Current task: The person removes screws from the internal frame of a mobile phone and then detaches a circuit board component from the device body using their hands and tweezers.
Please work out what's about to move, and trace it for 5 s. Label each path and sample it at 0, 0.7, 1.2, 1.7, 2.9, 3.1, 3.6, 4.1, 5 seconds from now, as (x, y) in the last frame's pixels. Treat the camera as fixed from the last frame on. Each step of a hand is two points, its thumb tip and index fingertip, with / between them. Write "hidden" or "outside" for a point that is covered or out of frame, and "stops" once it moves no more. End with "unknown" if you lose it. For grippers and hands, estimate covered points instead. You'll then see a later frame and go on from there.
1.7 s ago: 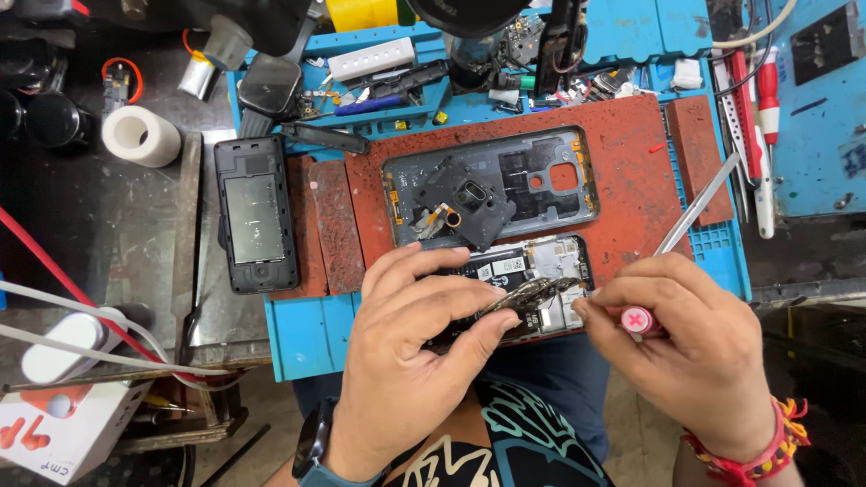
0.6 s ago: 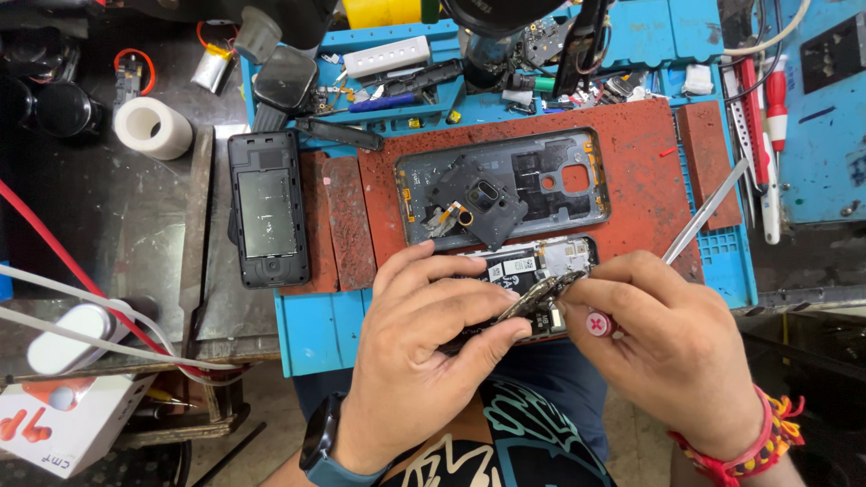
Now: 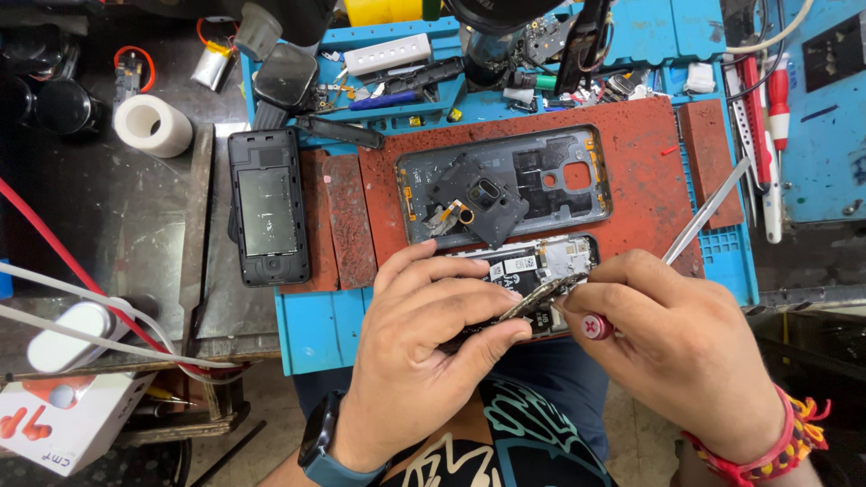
phone circuit board: (541, 294) (541, 289) (542, 297) (558, 315) (705, 302) (728, 299) (703, 303) (572, 291) (546, 290)
opened phone body with battery: (514, 287) (514, 287) (514, 287) (514, 287) (515, 294) (516, 305) (497, 197) (492, 173) (484, 172)
pink screwdriver: (597, 327) (633, 329) (641, 309) (674, 306) (769, 337) (790, 340) (767, 344) (635, 341) hidden
left hand: (523, 335)/(512, 311) (519, 330)/(507, 308) (518, 329)/(509, 308) (520, 340)/(516, 316) (500, 364)/(503, 277) (497, 372)/(508, 286) (485, 273)/(471, 185) (486, 247)/(469, 157) (472, 290)/(469, 249)
right hand: (574, 318)/(575, 301) (580, 338)/(581, 290) (608, 331)/(579, 298) (609, 323)/(615, 281) (693, 315)/(708, 318) (711, 315)/(724, 308) (691, 314)/(709, 314) (602, 308)/(618, 292) (757, 324)/(772, 279)

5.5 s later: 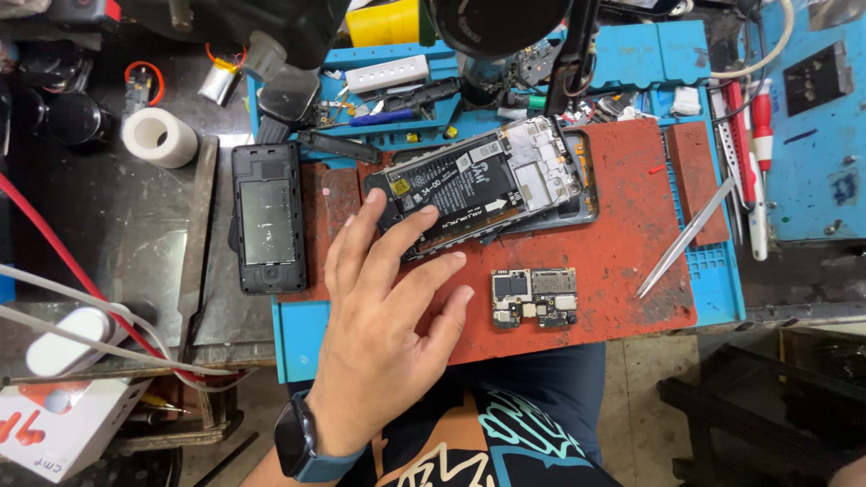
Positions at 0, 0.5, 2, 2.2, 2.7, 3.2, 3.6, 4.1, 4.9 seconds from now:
phone circuit board: (533, 298) (533, 298) (538, 292) (537, 292) (541, 290) (552, 280) (530, 299) (516, 297) (521, 310)
metal tweezers: (687, 235) (687, 235) (687, 235) (670, 258) (698, 266) (741, 304) (775, 315) (723, 319) (610, 330)
left hand: (461, 296)/(458, 259) (467, 297)/(460, 258) (507, 343)/(500, 301) (506, 337)/(497, 304) (514, 359)/(504, 302) (518, 326)/(515, 298) (497, 297)/(491, 280) (496, 308)/(479, 258) (495, 378)/(480, 326)

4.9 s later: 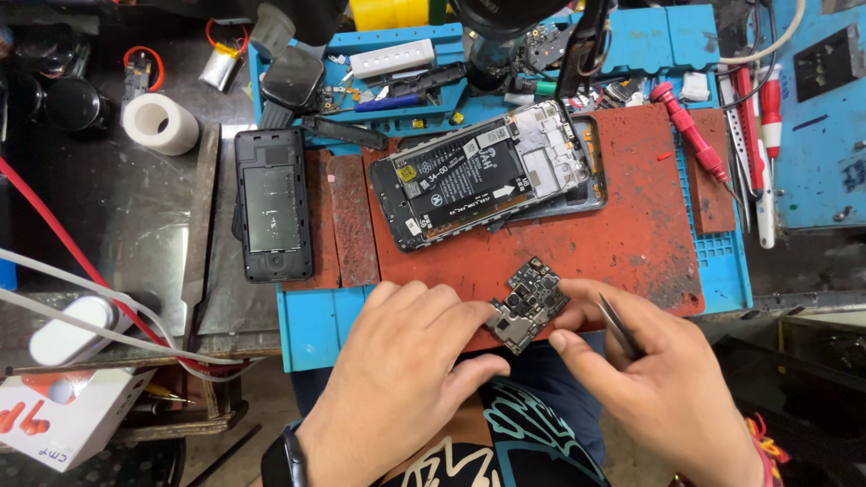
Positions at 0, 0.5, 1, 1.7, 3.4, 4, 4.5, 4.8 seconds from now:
metal tweezers: (617, 326) (561, 294) (547, 288) (538, 281) (536, 281) (542, 294) (614, 251) (629, 254)
left hand: (502, 374)/(486, 321) (511, 358)/(486, 337) (515, 356)/(487, 338) stops
right hand: (564, 341)/(564, 293) (536, 318)/(550, 289) (539, 314)/(547, 292) (534, 308)/(565, 295) (535, 306)/(555, 286) (537, 314)/(553, 289) (588, 268)/(613, 264) (592, 271)/(613, 263)

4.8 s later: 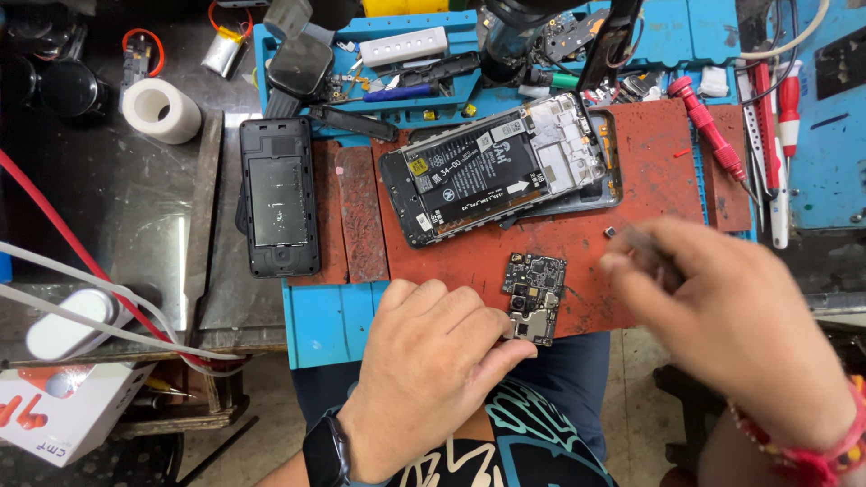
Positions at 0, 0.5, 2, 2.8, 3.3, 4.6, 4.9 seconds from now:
metal tweezers: (645, 253) (550, 299) (539, 293) (535, 294) (535, 302) (538, 322) (537, 324)
right hand: (607, 269)/(628, 262) (546, 328)/(549, 297) (544, 318)/(556, 294) (541, 327)/(547, 304) (540, 332)/(540, 304) (542, 335)/(534, 302) (544, 337)/(538, 310)

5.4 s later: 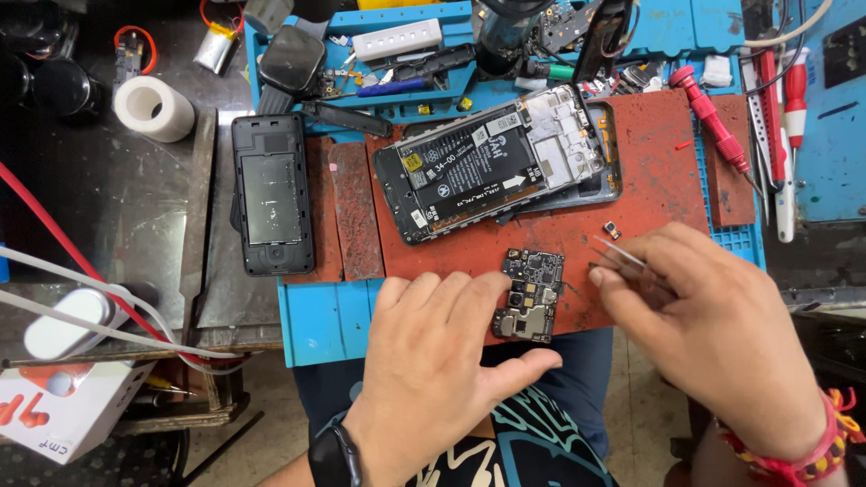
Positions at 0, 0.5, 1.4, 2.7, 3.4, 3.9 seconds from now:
metal tweezers: (631, 265) (643, 251) (595, 270) (564, 345) (574, 346) (649, 310)
small black camera module: (594, 268) (598, 251) hidden (594, 249) stops
left hand: (554, 364)/(499, 286) (534, 353)/(513, 268) (523, 341)/(506, 270) (504, 360)/(508, 252) (512, 350)/(510, 263) (508, 331)/(507, 307)
right hand: (601, 280)/(615, 263) (609, 261)/(620, 243) (569, 293)/(572, 239) (531, 361)/(547, 329) (561, 356)/(555, 313) (579, 313)/(589, 294)

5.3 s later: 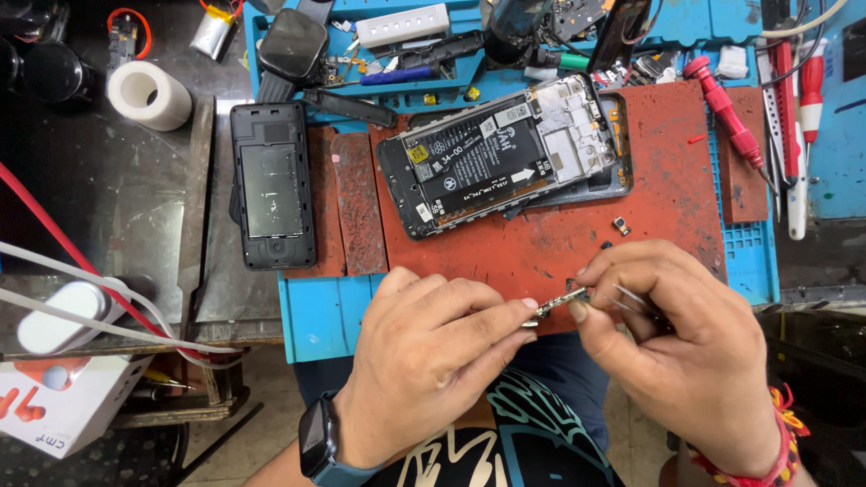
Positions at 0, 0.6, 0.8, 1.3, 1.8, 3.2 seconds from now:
phone circuit board: (555, 304) (538, 282) (531, 286) (522, 301) (517, 304) (510, 313)
metal tweezers: (639, 306) (700, 243) (684, 238) (634, 293) (543, 315) (538, 312)
small black camera module: hidden (646, 242) (627, 231) stops
left hand: (526, 343)/(532, 310) (517, 319)/(513, 288) (514, 328)/(521, 287) (523, 366)/(530, 266) (516, 367)/(520, 251) (519, 364)/(516, 248)
right hand: (586, 305)/(607, 303) (650, 254)/(668, 244) (643, 248)/(660, 237) (595, 312)/(604, 295) (535, 333)/(542, 308) (532, 327)/(557, 299)

